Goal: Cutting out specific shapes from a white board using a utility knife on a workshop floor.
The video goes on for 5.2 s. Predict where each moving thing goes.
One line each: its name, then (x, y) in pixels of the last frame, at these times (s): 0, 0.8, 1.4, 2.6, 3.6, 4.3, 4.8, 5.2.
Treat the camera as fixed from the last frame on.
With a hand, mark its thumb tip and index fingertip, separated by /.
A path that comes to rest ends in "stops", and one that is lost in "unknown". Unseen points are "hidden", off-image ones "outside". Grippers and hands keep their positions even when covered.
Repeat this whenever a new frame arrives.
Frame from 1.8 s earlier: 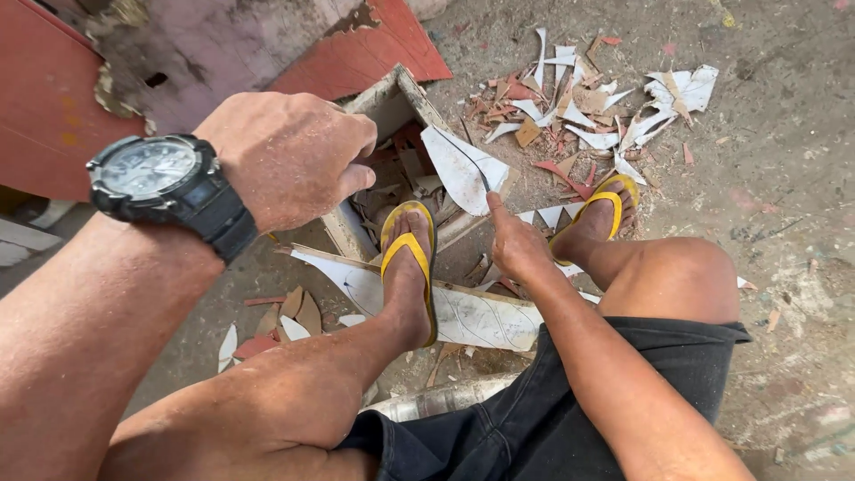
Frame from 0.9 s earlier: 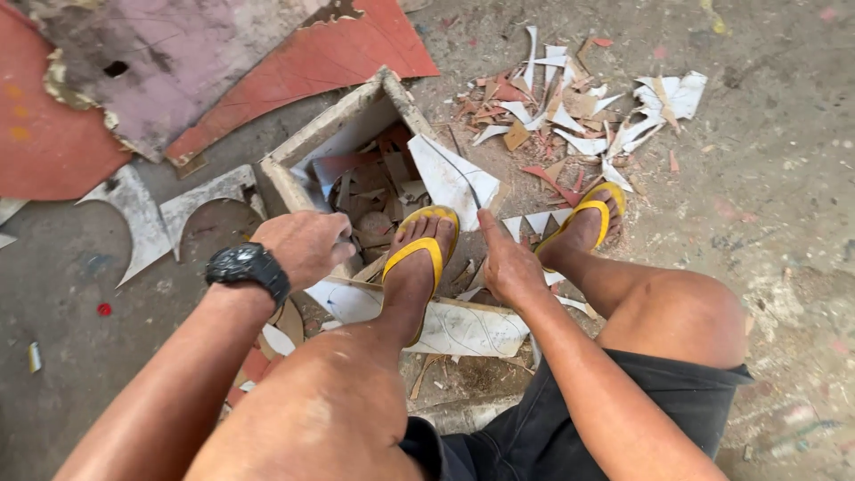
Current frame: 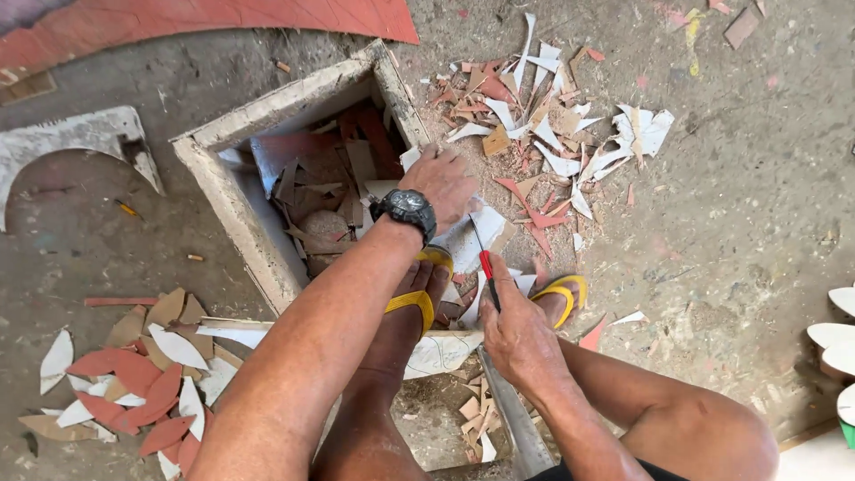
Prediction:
red-handled cutting tool with a thin blade: (484, 255) (490, 280) (496, 284) (526, 343) (482, 249) (511, 303) (525, 340) (482, 252)
small white board piece: (466, 227) (458, 221) (451, 208) (449, 211) (442, 196) stops
left hand: (479, 209)/(462, 195) (448, 185)/(420, 146) (450, 200)/(426, 201) (447, 202)/(428, 203) (441, 189)/(417, 185) (453, 200)/(426, 208) (451, 199)/(435, 204) (450, 199)/(435, 200)
right hand: (488, 305)/(491, 255) (495, 324)/(500, 276) (505, 340)/(507, 289) (534, 393)/(535, 340) (486, 298)/(489, 256) (516, 344)/(516, 299) (533, 379)/(534, 328) (489, 302)/(490, 253)

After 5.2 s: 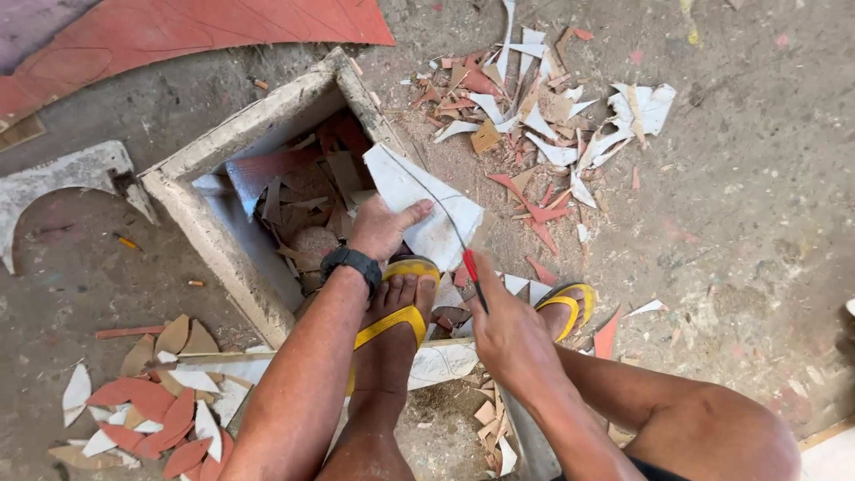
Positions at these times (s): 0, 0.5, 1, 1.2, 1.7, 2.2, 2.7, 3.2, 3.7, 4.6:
red-handled cutting tool with a thin blade: (468, 255) (472, 249) (481, 263) (468, 249) (482, 273) (512, 328) (516, 337) (480, 286) (503, 325) (482, 272)
right hand: (479, 308)/(477, 255) (478, 294)/(481, 242) (488, 312)/(486, 262) (474, 299)/(477, 248) (491, 323)/(497, 273) (518, 385)/(523, 327) (524, 395)/(526, 336) (488, 341)/(492, 287) (516, 382)/(512, 322) (491, 323)/(494, 271)

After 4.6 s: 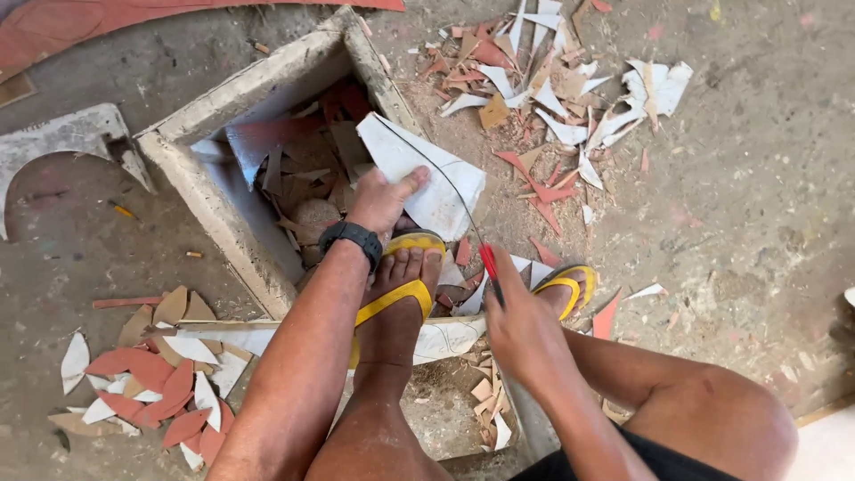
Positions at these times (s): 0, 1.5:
red-handled cutting tool with a thin blade: (485, 250) (465, 219)
small white board piece: (423, 175) (392, 193)
left hand: (426, 170)/(413, 175) (349, 233)/(331, 232)
right hand: (492, 301)/(497, 249) (493, 262)/(479, 218)

